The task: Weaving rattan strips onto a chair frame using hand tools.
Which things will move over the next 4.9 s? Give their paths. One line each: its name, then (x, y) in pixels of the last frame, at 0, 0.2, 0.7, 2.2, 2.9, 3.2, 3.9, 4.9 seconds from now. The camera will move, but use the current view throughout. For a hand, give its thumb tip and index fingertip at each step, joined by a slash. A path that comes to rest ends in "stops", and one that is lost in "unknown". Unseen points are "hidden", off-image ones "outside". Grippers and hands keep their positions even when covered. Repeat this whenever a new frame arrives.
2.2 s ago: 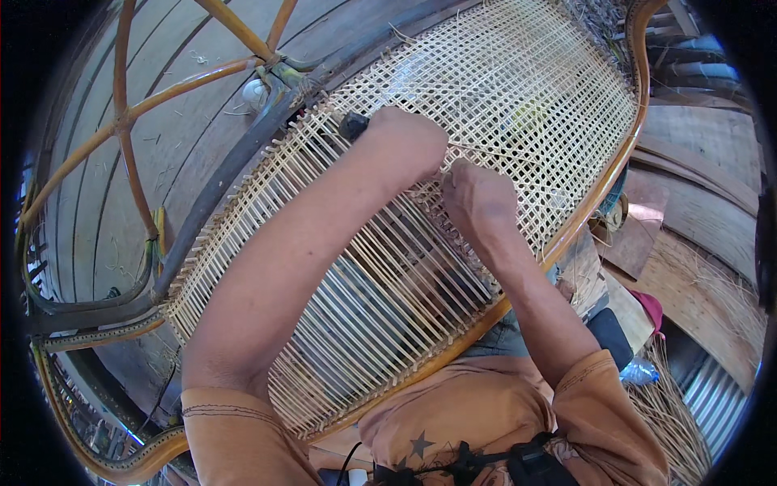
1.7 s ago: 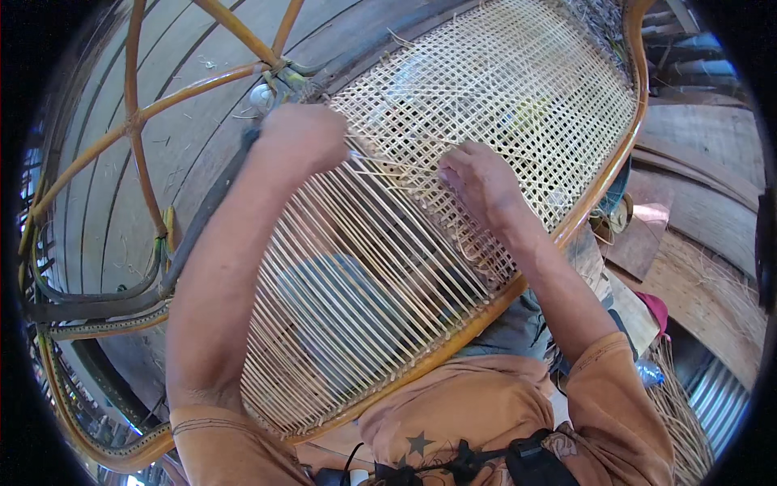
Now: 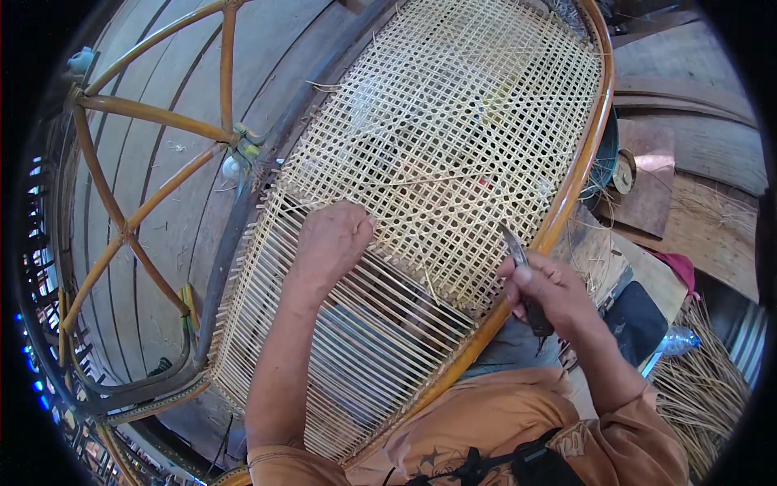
small knife with black wrapped handle: (526, 282) (514, 219) (486, 217) (408, 318) (416, 258) (417, 256) (397, 248) (295, 280)
left hand: (372, 219)/(358, 230) (368, 223)/(357, 232) (369, 227)/(358, 237) (408, 319)/(424, 299) (429, 296)/(410, 262) (433, 289)/(402, 256) (437, 281)/(389, 249) (304, 293)/(310, 271)
right hand: (515, 269)/(504, 277) (510, 225)/(518, 230) (482, 218)/(499, 219) (421, 321)/(431, 312) (437, 278)/(437, 266) (438, 277)/(439, 268) (416, 266)/(417, 261) (349, 219)/(343, 209)

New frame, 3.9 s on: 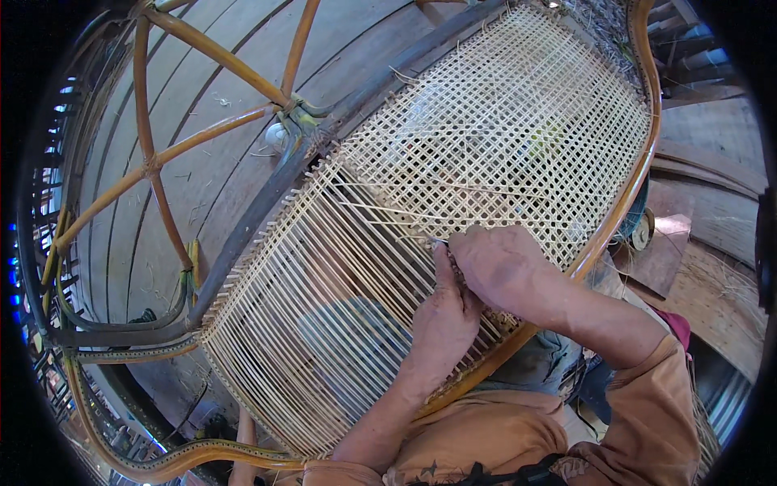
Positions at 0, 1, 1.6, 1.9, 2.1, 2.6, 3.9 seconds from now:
small knife with black wrapped handle: (449, 245) (337, 254) (377, 192) (358, 189) (365, 194) (379, 189) (381, 194)
thin rattan weaving strip: (476, 188) hidden (462, 188) (457, 188) (463, 191) (477, 188) (474, 189)
left hand: (474, 287)/(432, 247) (347, 268)/(353, 248) (395, 192)/(381, 195) (370, 187)/(359, 189) (373, 195)/(368, 196) (404, 193)/(397, 193) (406, 192)/(400, 194)
right hand: (465, 266)/(466, 262) (408, 206)/(402, 195) (454, 210)/(462, 215) (433, 228)/(424, 219) (429, 223)/(429, 213) (451, 228)/(462, 228) (451, 221)/(462, 235)

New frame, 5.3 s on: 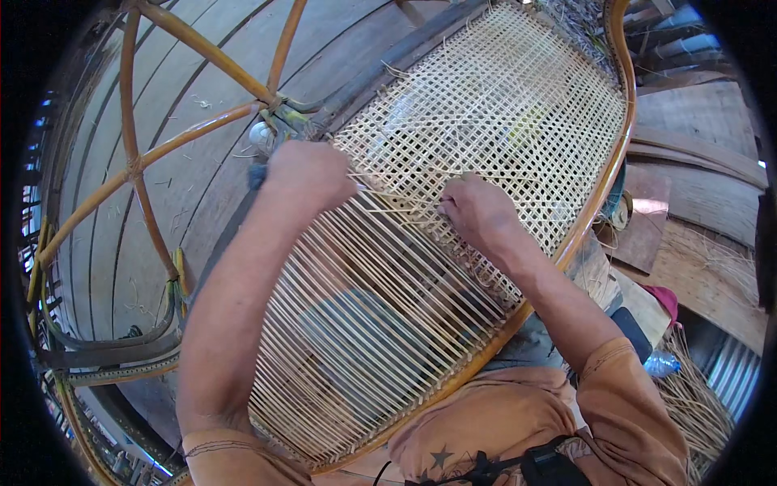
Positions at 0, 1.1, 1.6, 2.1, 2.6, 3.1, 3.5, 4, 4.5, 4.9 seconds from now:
small knife with black wrapped handle: (303, 180) (357, 163) (357, 161) (358, 162) (320, 181) (374, 198) (361, 206) (358, 201) (345, 210) (339, 197)
thin rattan weaving strip: (459, 173) (463, 173) (464, 174) (462, 172) (446, 177) (447, 173) (441, 174) (421, 172) (441, 172) (448, 172)
left hand: (357, 187)/(326, 183) (407, 185)/(401, 185) (408, 189)/(404, 188) (407, 192)/(402, 186) (372, 184)/(360, 182) (399, 195)/(392, 186) (365, 213)/(358, 215) (372, 202)/(356, 206) (373, 204)/(360, 204) (375, 197)/(365, 204)
right hand: (448, 203)/(456, 203) (440, 207)/(447, 214) (440, 211)/(448, 216) (439, 203)/(446, 205) (436, 205)/(438, 197) (436, 208)/(435, 202) (432, 203)/(435, 199) (396, 189)/(393, 183) (424, 192)/(427, 188) (427, 195)/(429, 197)

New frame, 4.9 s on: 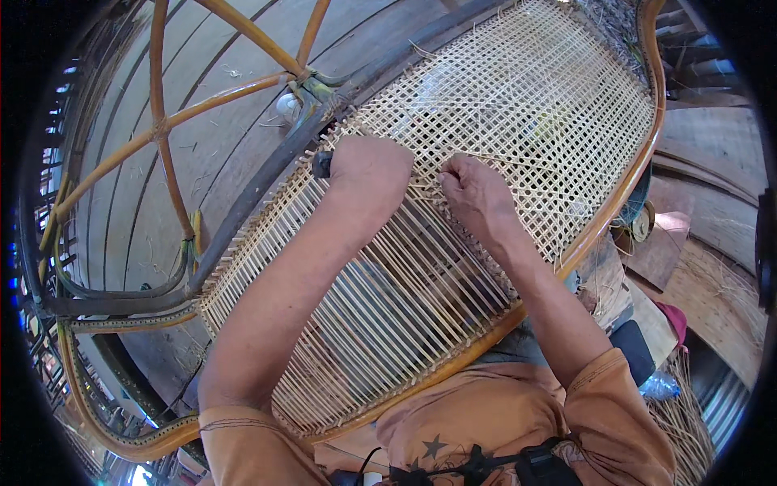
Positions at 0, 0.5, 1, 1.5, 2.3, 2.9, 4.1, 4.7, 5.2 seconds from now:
small knife with black wrapped handle: (354, 169) (354, 153) (371, 134) (402, 154) (363, 200) (337, 161) (371, 144) (374, 146) (362, 171)
left hand: (390, 172)/(380, 178) (391, 165)/(387, 161) (402, 162)/(396, 154) (418, 171)/(407, 157) (394, 193)/(389, 190) (285, 115)/(314, 132) (345, 89)/(353, 113) (342, 96)/(351, 116) (312, 134)/(331, 149)
right hand: (443, 175)/(445, 178) (439, 181)/(445, 186) (442, 183)/(449, 189) (442, 185)/(451, 195) (410, 166)/(416, 153) (426, 180)/(427, 153) (456, 180)/(450, 171) stops

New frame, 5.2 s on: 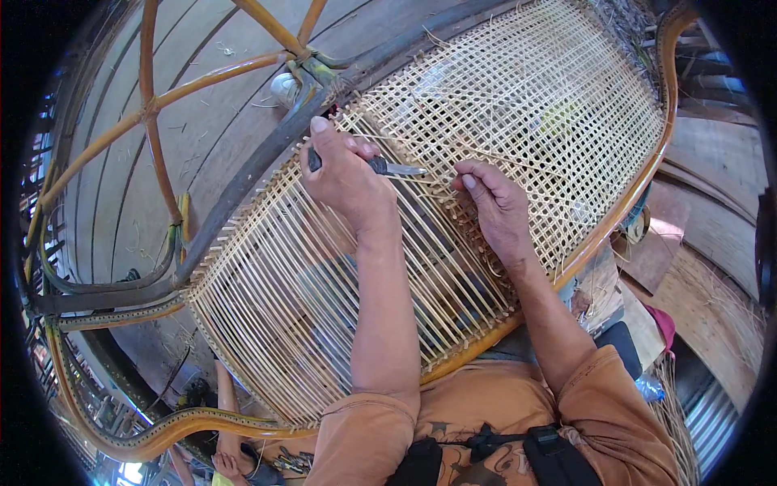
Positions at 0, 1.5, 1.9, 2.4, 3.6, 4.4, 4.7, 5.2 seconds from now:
small knife with black wrapped handle: (368, 164) (376, 128) (383, 114) (366, 143) (391, 132) (383, 135) (382, 139) (379, 141)
left hand: (316, 122)/(335, 139) (354, 66)/(363, 85) (390, 66)/(394, 87) (350, 83)/(364, 96) (370, 59)/(377, 86) (354, 70)/(365, 96) (351, 72)/(364, 98) (343, 79)/(360, 103)
right hand: (465, 180)/(457, 166) (456, 185)/(465, 193) (454, 186)/(464, 190) (453, 187)/(458, 194) (455, 188)/(457, 191) (448, 167)/(455, 175) (449, 179)/(456, 186) (448, 175)/(457, 185)

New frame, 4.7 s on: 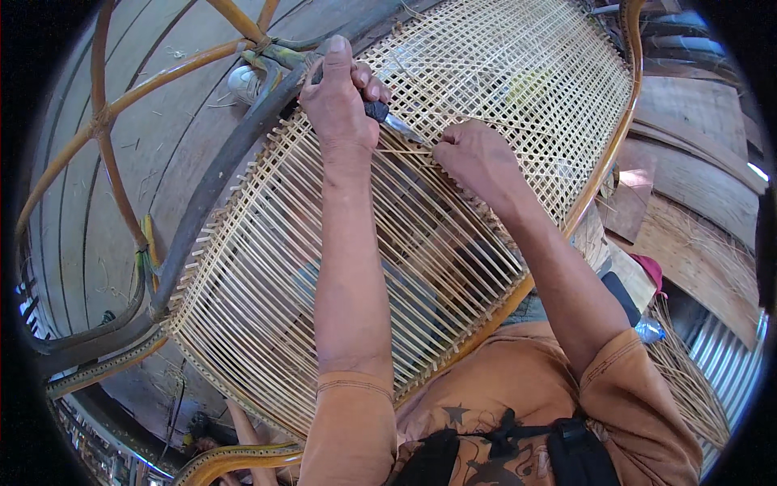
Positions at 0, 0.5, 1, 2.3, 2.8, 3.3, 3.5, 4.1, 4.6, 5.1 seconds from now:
small knife with black wrapped handle: (373, 109) (370, 112) (355, 130) (368, 145) (356, 131) (370, 129) (369, 133) (371, 112) (375, 108) (376, 105)
left hand: (335, 39)/(349, 68) (327, 46)/(345, 73) (289, 77)/(319, 97) (314, 92)/(332, 104) (274, 90)/(312, 102) (280, 98)/(331, 111) (282, 103)/(333, 118) (314, 48)/(343, 72) (325, 40)/(352, 66) (339, 35)/(358, 61)
right hand: (444, 147)/(448, 156) (441, 144)/(447, 154) (441, 143)/(442, 149) (439, 135)/(444, 140) (442, 121)/(446, 133) (447, 141)/(460, 158) (450, 143)/(451, 150) (452, 159)/(450, 146) (446, 148)/(445, 152) (456, 157)/(458, 169)

